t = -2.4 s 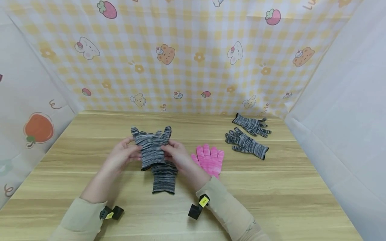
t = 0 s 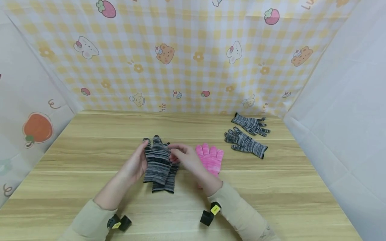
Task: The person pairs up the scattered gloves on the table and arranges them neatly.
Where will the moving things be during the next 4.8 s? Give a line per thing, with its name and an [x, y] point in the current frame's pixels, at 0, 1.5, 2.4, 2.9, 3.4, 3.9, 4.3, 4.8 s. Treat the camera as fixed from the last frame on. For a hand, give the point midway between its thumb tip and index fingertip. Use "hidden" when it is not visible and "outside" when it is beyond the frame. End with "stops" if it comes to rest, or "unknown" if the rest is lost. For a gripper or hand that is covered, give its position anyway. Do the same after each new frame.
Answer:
gray striped knit glove: [157, 159] [162, 164] stops
left hand: [144, 143] [156, 156] [154, 158] [148, 158] [145, 156] [148, 154] [149, 157] [148, 158]
right hand: [167, 149] [171, 157] [172, 154] [173, 157] [177, 151] [177, 151] [165, 168] [161, 189]

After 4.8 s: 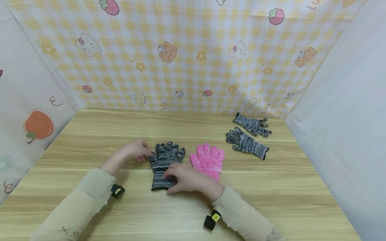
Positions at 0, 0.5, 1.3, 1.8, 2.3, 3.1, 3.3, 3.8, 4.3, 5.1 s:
left hand: [149, 157] [148, 155] [161, 145] [156, 146] [155, 146] [155, 146] [156, 146] [157, 145] [159, 142] [170, 131]
right hand: [162, 188] [162, 190] [162, 190] [162, 190] [162, 190] [162, 189] [162, 189] [162, 189] [163, 186] [183, 163]

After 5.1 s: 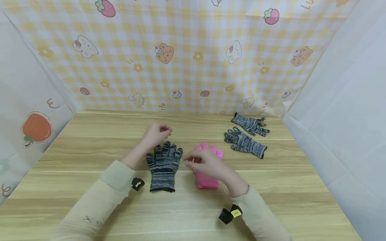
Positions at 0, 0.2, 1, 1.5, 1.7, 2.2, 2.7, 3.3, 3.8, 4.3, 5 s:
left hand: [168, 131] [174, 133] [199, 142] [213, 144] [218, 145] [227, 146] [233, 147] [235, 148] stops
right hand: [182, 163] [192, 157] [235, 142] [252, 138] [254, 136] [257, 135] [257, 135] [256, 138] [255, 140] [252, 145] [249, 147]

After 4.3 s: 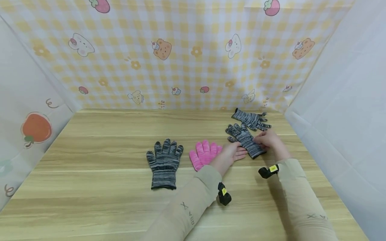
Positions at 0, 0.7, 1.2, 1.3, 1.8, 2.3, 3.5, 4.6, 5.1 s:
gray striped knit glove: [246, 140] [246, 142] [249, 146] [249, 147] [252, 151] [254, 155] [252, 163] stops
left hand: [240, 144] [238, 145] [240, 146] [240, 147] [246, 152] [247, 157] [239, 162] [243, 163] [247, 169]
right hand: [253, 141] [250, 144] [252, 143] [253, 142] [256, 147] [259, 151] [258, 160] [259, 160] [252, 162]

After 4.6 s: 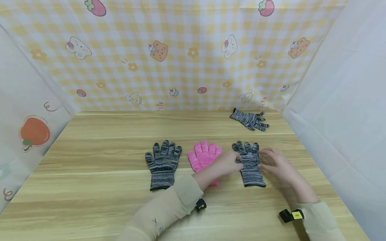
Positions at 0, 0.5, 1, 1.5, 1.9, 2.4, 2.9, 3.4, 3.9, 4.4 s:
left hand: [241, 163] [245, 168] [244, 170] [245, 168] [245, 161] [240, 143] [234, 133] [232, 124] [232, 118] [234, 117]
right hand: [257, 159] [251, 162] [251, 164] [250, 165] [254, 156] [261, 140] [267, 131] [274, 128] [274, 127] [271, 123]

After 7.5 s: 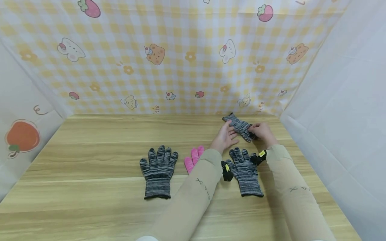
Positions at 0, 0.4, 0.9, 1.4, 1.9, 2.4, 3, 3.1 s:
gray striped knit glove: [241, 127] [240, 127] [240, 127] [241, 127] [244, 127] [246, 127] [247, 129] [248, 130]
left hand: [231, 124] [231, 124] [231, 122] [229, 118] [229, 116] [230, 117] [229, 122] [230, 123]

